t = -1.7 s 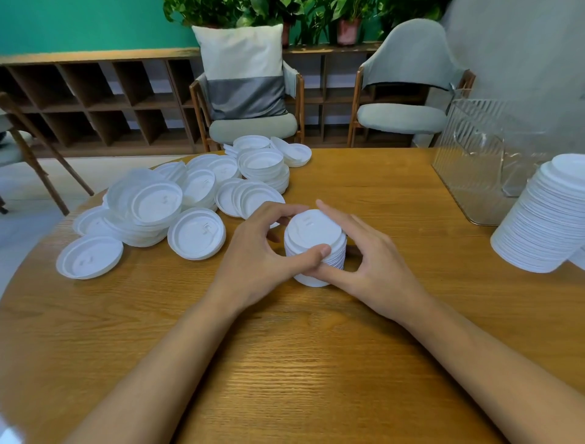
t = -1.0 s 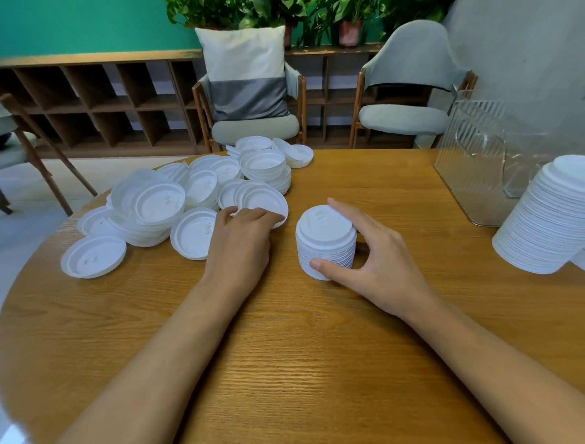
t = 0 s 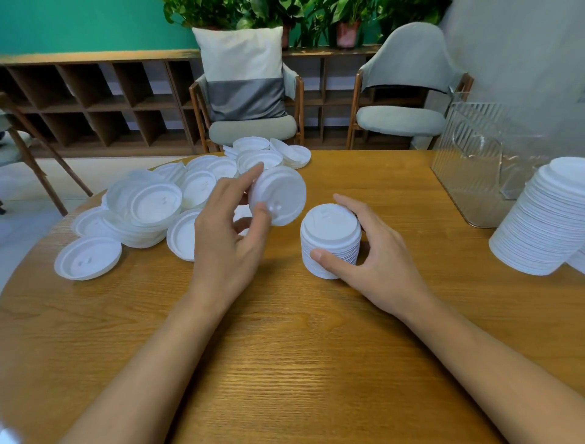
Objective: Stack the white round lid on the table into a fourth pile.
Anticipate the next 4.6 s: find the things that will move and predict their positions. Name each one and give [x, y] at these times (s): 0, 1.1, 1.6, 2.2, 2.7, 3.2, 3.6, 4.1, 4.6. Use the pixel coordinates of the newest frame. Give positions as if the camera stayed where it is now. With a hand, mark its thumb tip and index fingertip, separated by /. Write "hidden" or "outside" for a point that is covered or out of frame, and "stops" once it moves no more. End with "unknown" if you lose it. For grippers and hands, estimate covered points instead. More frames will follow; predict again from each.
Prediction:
stack of white lids: [330, 244] [315, 259] [315, 257] [328, 244] [334, 241] [328, 245] [318, 258] stops
white round lid: [278, 196] [314, 231] [314, 234] [327, 224] [334, 221] [329, 225] hidden hidden hidden
white round lid: hidden [242, 213] [242, 213] [256, 215] [280, 208] [283, 208] [300, 226] [307, 223] [313, 228]
left hand: [260, 203]/[262, 169] [325, 246]/[304, 195] [323, 255]/[309, 204] [274, 243]/[282, 231] [273, 230]/[286, 209] [254, 191]/[262, 173] [279, 208]/[293, 211] [308, 234]/[301, 192] [314, 243]/[306, 198]
right hand: [314, 257]/[333, 197] [306, 271]/[319, 194] [307, 278]/[312, 209] [315, 263]/[328, 201] [319, 258]/[333, 198] [313, 256]/[331, 189] [306, 267]/[314, 200] [305, 267]/[327, 188] [304, 267]/[319, 197]

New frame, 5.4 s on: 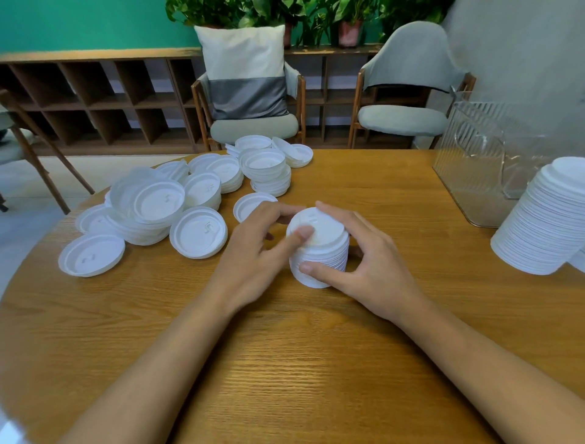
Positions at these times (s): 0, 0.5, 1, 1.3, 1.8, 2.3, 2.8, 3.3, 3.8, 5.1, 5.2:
stack of white lids: [319, 254] [330, 243] [336, 241] [337, 240] [331, 247] [327, 247] [328, 248] [349, 231] [346, 230] [353, 238] [354, 238]
white round lid: [317, 229] [330, 222] [337, 221] [337, 220] hidden hidden hidden hidden hidden hidden hidden
white round lid: [254, 207] [266, 212] [282, 205] [286, 199] [328, 216] [328, 220] [328, 221] [351, 208] [348, 207] [357, 216] [358, 216]
white round lid: [264, 160] [264, 160] [264, 160] [264, 160] [264, 160] [264, 160] [264, 160] [264, 160] [263, 163] [305, 185] [298, 172]
left hand: [311, 225]/[308, 212] [272, 238]/[284, 217] [277, 222]/[280, 201] [267, 207]/[266, 172] [306, 222]/[311, 200] [337, 235]/[319, 198] [347, 239]/[329, 204] [287, 195]/[281, 165] [285, 194]/[280, 173] [298, 200]/[297, 198] [291, 184]/[289, 184]
right hand: [305, 269]/[316, 206] [316, 258]/[331, 199] [322, 251]/[337, 199] [322, 249]/[341, 187] [316, 252]/[335, 188] [316, 256]/[331, 195] [318, 264]/[333, 199] [332, 247]/[352, 190] [330, 251]/[350, 192] [336, 252]/[355, 199] [337, 251]/[357, 195]

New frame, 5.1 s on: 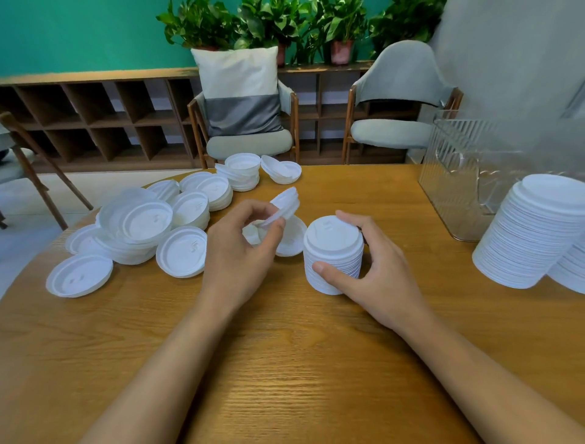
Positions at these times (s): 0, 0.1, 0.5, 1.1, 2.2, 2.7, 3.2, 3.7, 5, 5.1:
stack of white lids: [333, 256] [334, 256] [334, 256] [323, 264] [324, 264] [336, 256] [337, 256] [334, 256] [324, 265] [324, 265]
white round lid: [281, 207] [273, 195] [258, 182] [321, 238] [321, 241] [335, 234] [337, 235] [334, 235] hidden hidden
white round lid: [290, 236] [290, 236] [290, 236] hidden hidden [288, 236] [289, 227] [288, 208] [322, 236] [322, 237]
left hand: [279, 219]/[278, 217] [271, 205]/[269, 205] [240, 187]/[238, 177] [294, 218]/[309, 215] [350, 256]/[322, 222] [296, 248]/[294, 224] [298, 254]/[286, 215] [268, 195]/[294, 211] [342, 251]/[319, 215] [341, 252]/[320, 217]
right hand: [316, 270]/[335, 217] [317, 269]/[336, 214] [317, 268]/[337, 205] [308, 278]/[320, 214] [317, 286]/[323, 219] [321, 273]/[336, 212] [321, 272]/[336, 213] [319, 272]/[335, 215] [309, 279]/[333, 203] [310, 279]/[333, 202]

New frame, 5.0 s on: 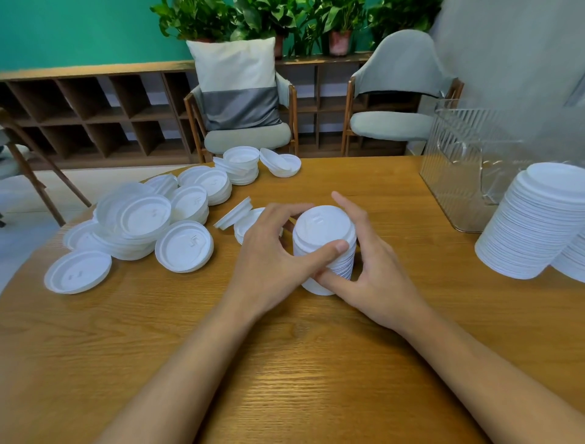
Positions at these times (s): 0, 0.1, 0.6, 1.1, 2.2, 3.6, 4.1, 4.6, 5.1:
stack of white lids: [325, 257] [325, 258] [325, 258] [328, 252] [327, 256] [323, 258] [336, 247] [337, 247] [330, 260]
white round lid: [252, 224] [252, 224] [252, 224] [261, 225] [305, 214] [322, 232] [337, 223] [339, 224] hidden
white round lid: hidden hidden hidden hidden hidden [262, 227] [278, 229] [283, 212] [312, 219]
left hand: [344, 243]/[320, 207] [343, 244]/[321, 209] [344, 250]/[320, 219] [280, 224]/[279, 214] [277, 204]/[281, 188] [335, 251]/[320, 203] [283, 246]/[286, 232] [278, 216]/[281, 195] [282, 206]/[292, 186]
right hand: [311, 272]/[334, 194] [312, 272]/[334, 194] [318, 277]/[325, 212] [315, 271]/[329, 209] [317, 263]/[329, 203] [312, 277]/[321, 212] [321, 264]/[339, 204] [322, 259]/[339, 204] [316, 266]/[340, 190]

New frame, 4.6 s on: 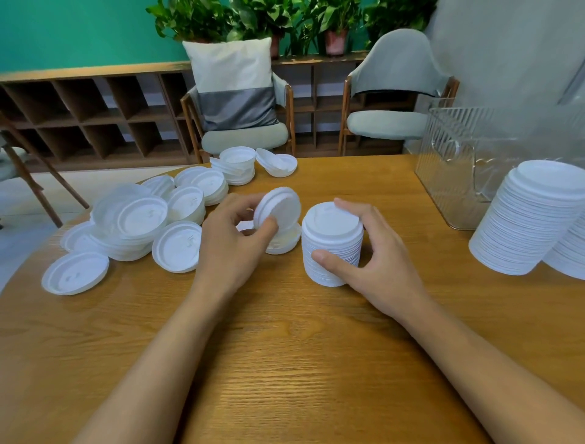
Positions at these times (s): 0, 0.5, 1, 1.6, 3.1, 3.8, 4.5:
stack of white lids: [332, 245] [325, 258] [323, 258] [321, 255] [334, 242] [317, 258] [318, 256]
white round lid: [278, 211] [307, 218] [316, 227] [319, 225] [335, 218] hidden hidden
white round lid: [282, 240] [282, 240] [282, 240] [282, 240] [280, 217] [309, 222] [316, 226]
left hand: [273, 216]/[276, 195] [277, 205]/[287, 186] [329, 234]/[312, 211] [333, 239]/[312, 200] [274, 209]/[279, 207] [286, 204]/[302, 200] [322, 242]/[309, 195]
right hand: [317, 258]/[334, 202] [311, 264]/[334, 189] [310, 267]/[325, 204] [310, 268]/[326, 200] [319, 251]/[340, 200] [307, 266]/[322, 196] [307, 263]/[324, 198]

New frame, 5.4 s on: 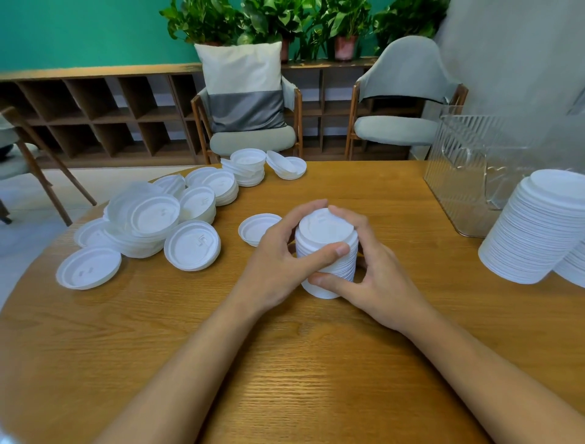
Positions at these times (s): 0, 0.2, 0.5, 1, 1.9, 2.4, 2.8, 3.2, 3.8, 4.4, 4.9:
stack of white lids: [327, 257] [331, 252] [334, 248] [334, 249] [328, 254] [328, 252] [329, 249] [359, 228] [356, 225] [354, 227] [347, 242]
white round lid: [259, 228] [259, 228] [268, 228] [281, 211] [324, 221] [327, 223] [329, 221] [361, 202] [357, 199] [356, 201] [348, 215]
white round lid: [278, 162] [278, 162] [278, 162] [278, 162] [278, 162] [278, 162] [278, 162] [278, 162] [277, 158] [286, 175] [282, 218]
white round lid: [292, 168] [292, 168] [292, 168] [292, 168] [292, 168] [292, 168] [292, 168] [292, 168] [299, 163] [306, 186] [306, 227]
left hand: [340, 247]/[327, 203] [309, 218]/[309, 196] [291, 245]/[274, 219] [281, 217]/[269, 194] [322, 217]/[317, 205] [344, 236]/[318, 209] [337, 235]/[319, 210] [303, 209]/[301, 188] [306, 179]/[301, 166] [298, 195]/[296, 198] [302, 245]/[300, 235]
right hand: [311, 282]/[328, 210] [316, 278]/[334, 209] [319, 274]/[339, 203] [319, 274]/[339, 205] [322, 257]/[337, 198] [322, 258]/[337, 196] [314, 273]/[334, 208] [339, 247]/[368, 192] [335, 245]/[364, 190] [334, 248]/[363, 191] [327, 265]/[353, 205]

